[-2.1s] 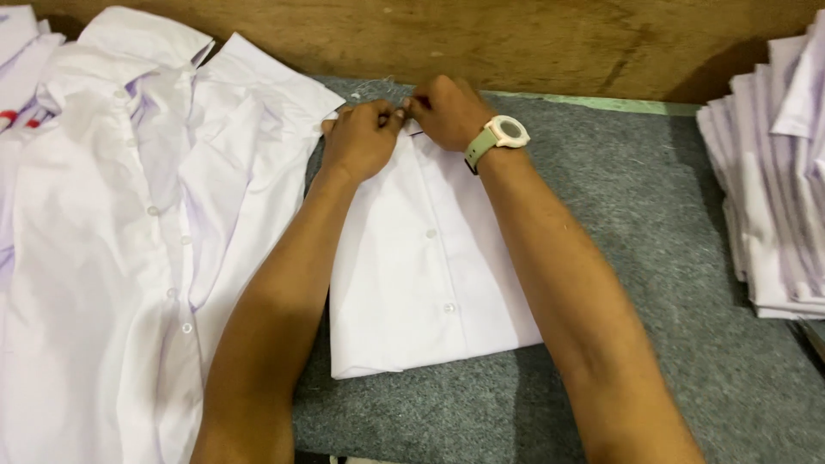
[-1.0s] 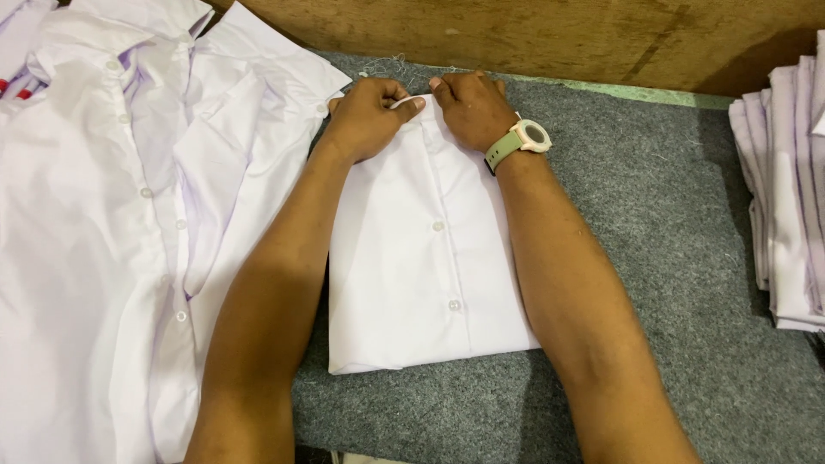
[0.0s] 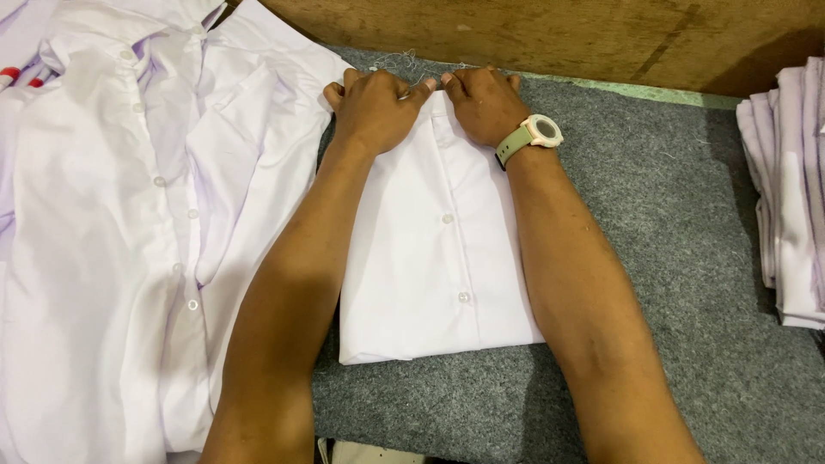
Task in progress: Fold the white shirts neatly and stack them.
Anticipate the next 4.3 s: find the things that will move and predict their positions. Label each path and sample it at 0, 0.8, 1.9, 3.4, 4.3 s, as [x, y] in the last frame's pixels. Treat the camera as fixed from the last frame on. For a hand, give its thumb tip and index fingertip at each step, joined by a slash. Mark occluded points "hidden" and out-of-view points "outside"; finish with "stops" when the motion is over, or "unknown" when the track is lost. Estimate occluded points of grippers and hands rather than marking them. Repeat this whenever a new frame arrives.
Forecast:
folded white shirt with pocket badge: [441, 227] [449, 226] [458, 218] [549, 276] [544, 275]
left hand: [435, 81]/[403, 122] [499, 92]/[498, 68] [340, 190]/[323, 197] [525, 431]/[530, 344] [522, 377]/[572, 306]
right hand: [446, 74]/[464, 107] [519, 51]/[533, 83] [561, 184]/[566, 214] [556, 441]/[575, 362] [569, 448]/[567, 376]

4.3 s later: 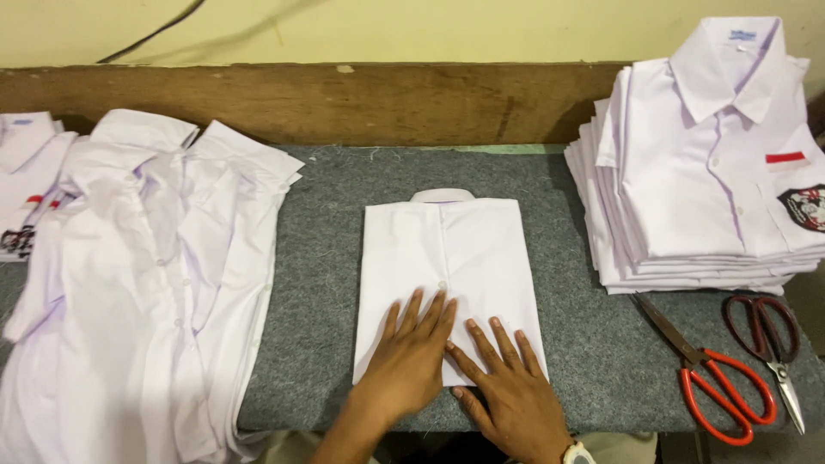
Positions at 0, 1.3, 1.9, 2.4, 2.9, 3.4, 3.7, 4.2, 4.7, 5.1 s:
left hand: [429, 356]/[454, 300] [469, 307]/[463, 255] [392, 313]/[367, 275] [369, 355]/[349, 324] [359, 355]/[353, 360] [359, 363]/[359, 374] [361, 364]/[360, 375] [363, 370]/[355, 379] [379, 243]/[369, 246] [384, 204]/[374, 210]
right hand: [453, 391]/[444, 343] [419, 389]/[430, 342] [421, 384]/[424, 335] [406, 332]/[413, 284] [346, 266]/[356, 253] [335, 228]/[372, 229] [337, 220]/[376, 218] [336, 202]/[364, 204] [479, 193]/[483, 189] [495, 206]/[506, 197]

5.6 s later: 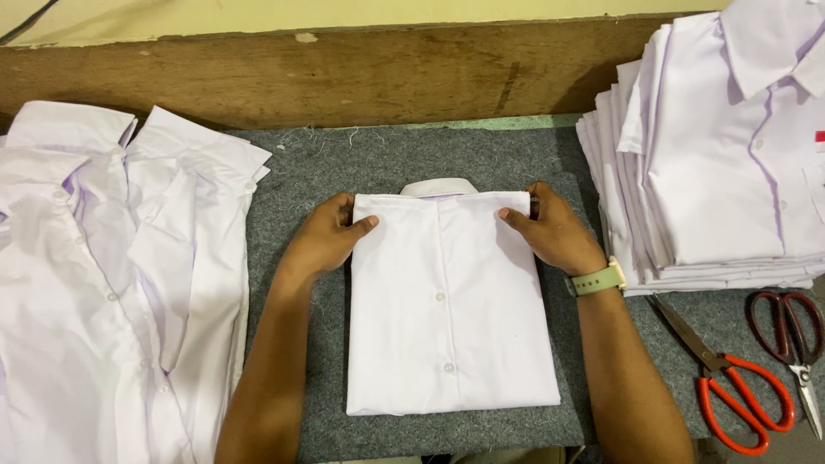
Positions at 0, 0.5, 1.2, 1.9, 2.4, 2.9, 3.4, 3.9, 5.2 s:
folded white shirt with pocket badge: [449, 296] [448, 229] [440, 280] stops
left hand: [376, 224]/[369, 213] [379, 163]/[354, 124] [363, 388]/[380, 365] [366, 326]/[345, 304] [362, 232]/[357, 206] [391, 257]/[382, 225] [411, 286]/[382, 209] [412, 296]/[378, 210] [411, 296]/[378, 212]
right hand: [508, 212]/[519, 201] [544, 166]/[550, 134] [536, 381]/[521, 357] [434, 267]/[421, 258] [418, 243]/[417, 241] [438, 242]/[430, 205] [437, 227]/[429, 207] [422, 252]/[410, 236] [414, 217]/[421, 174]

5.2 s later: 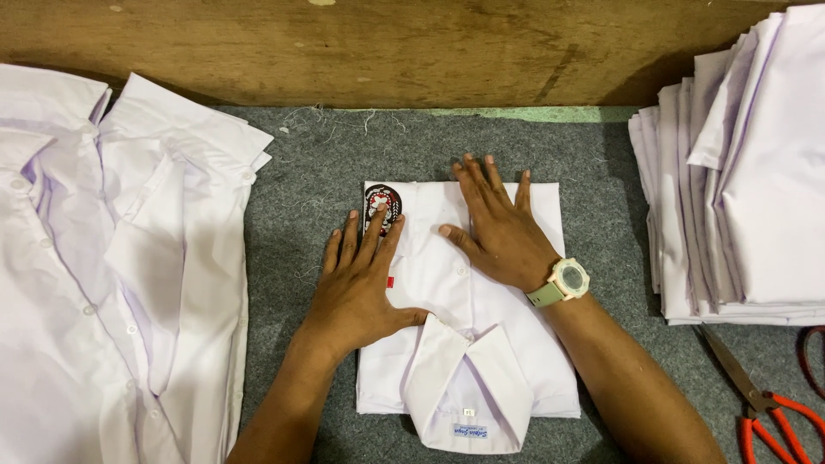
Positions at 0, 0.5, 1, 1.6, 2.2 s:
left hand: [433, 320]/[398, 220] [432, 319]/[398, 219] [431, 321]/[398, 219] [432, 320]/[398, 219] [415, 356]/[403, 262]
right hand: [440, 228]/[448, 176] [442, 234]/[450, 202] [443, 233]/[447, 205] [443, 226]/[449, 169] [441, 205]/[446, 170]

